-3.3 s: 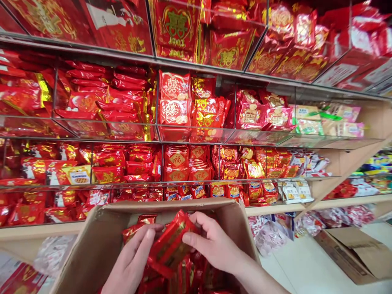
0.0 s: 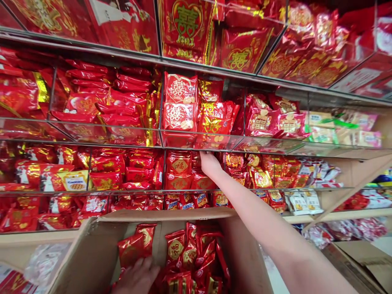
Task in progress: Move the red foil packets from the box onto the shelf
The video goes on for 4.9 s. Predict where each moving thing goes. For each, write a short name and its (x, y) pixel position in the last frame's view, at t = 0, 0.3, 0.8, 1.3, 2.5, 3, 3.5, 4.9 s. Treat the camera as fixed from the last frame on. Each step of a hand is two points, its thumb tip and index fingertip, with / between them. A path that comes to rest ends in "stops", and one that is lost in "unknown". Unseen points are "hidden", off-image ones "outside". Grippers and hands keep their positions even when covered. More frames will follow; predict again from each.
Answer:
red foil packet with gold emblem: hidden hidden (177, 272) (179, 278) (202, 160) (198, 163) (203, 164) (203, 164)
left hand: (142, 289)/(157, 264) (129, 247)/(142, 231) (176, 266)/(174, 252) (175, 239)/(174, 239) unknown
right hand: (204, 159)/(199, 152) (195, 200)/(189, 198) (184, 238)/(183, 243) (181, 248)/(182, 244) (205, 163)/(210, 154) (207, 160)/(205, 156) (185, 242)/(181, 237) (203, 267)/(208, 242)

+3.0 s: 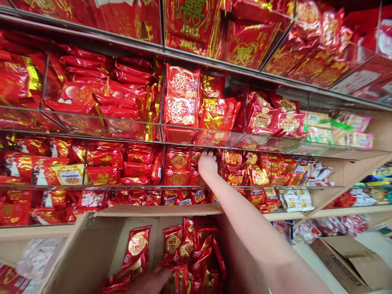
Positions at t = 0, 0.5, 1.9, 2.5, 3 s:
red foil packet with gold emblem: hidden hidden (186, 239) (200, 258) (192, 251)
right hand: (206, 158)/(204, 153) (184, 237)/(180, 232) (202, 261)/(207, 236) (208, 239)/(208, 240) (215, 231)/(211, 245)

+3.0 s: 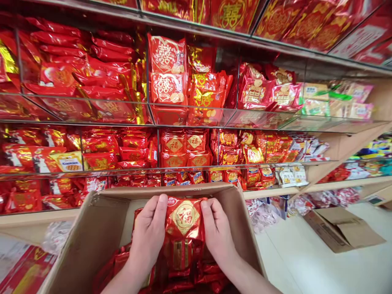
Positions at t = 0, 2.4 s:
red foil packet with gold emblem: (184, 217) (198, 143)
left hand: (168, 199)/(168, 213) (177, 282)/(173, 285)
right hand: (206, 202)/(203, 213) (190, 247)/(186, 243)

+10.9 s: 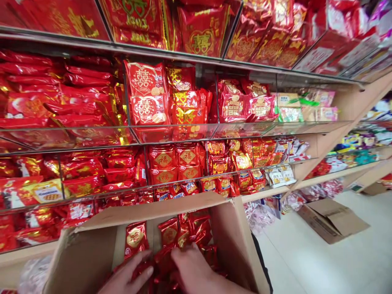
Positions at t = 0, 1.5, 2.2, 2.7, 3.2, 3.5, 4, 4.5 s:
red foil packet with gold emblem: hidden (177, 250) (185, 155) stops
red foil packet with gold emblem: hidden hidden hidden hidden hidden (186, 248) (183, 241) (180, 231)
right hand: (172, 273)/(171, 261) (190, 231)/(187, 228) (190, 168)/(186, 168) (188, 177)/(183, 175) (194, 272)/(188, 272) (202, 233)/(197, 244) (201, 234)/(195, 235) (197, 228)/(195, 216)

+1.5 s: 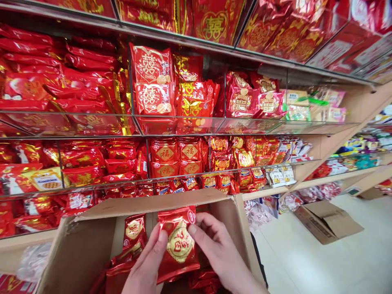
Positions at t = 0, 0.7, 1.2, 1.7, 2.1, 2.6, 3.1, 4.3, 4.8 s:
red foil packet with gold emblem: (179, 243) (187, 149) (190, 150) (190, 150) (190, 150) (190, 150) (190, 150) hidden hidden
red foil packet with gold emblem: hidden hidden hidden hidden (185, 242) (183, 235) (181, 225) (187, 151) (189, 150)
right hand: (192, 225)/(188, 222) (192, 163)/(188, 163) (190, 171)/(185, 169) (192, 266)/(186, 265) (203, 228)/(197, 239) (202, 229)/(196, 229) (199, 222)/(196, 210) (177, 168)/(174, 158) (171, 165)/(168, 166)

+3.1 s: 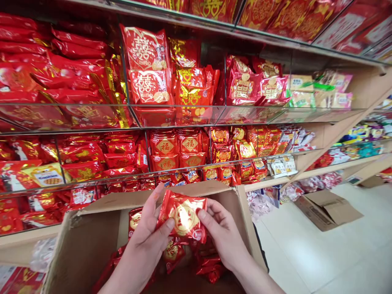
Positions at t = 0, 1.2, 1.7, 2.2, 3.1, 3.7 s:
red foil packet with gold emblem: (183, 216) (187, 144) stops
right hand: (201, 213)/(198, 201) (177, 161)/(174, 151) (171, 159)/(169, 160) (174, 156)/(173, 160) (171, 251)/(168, 240) (183, 217)/(192, 233)

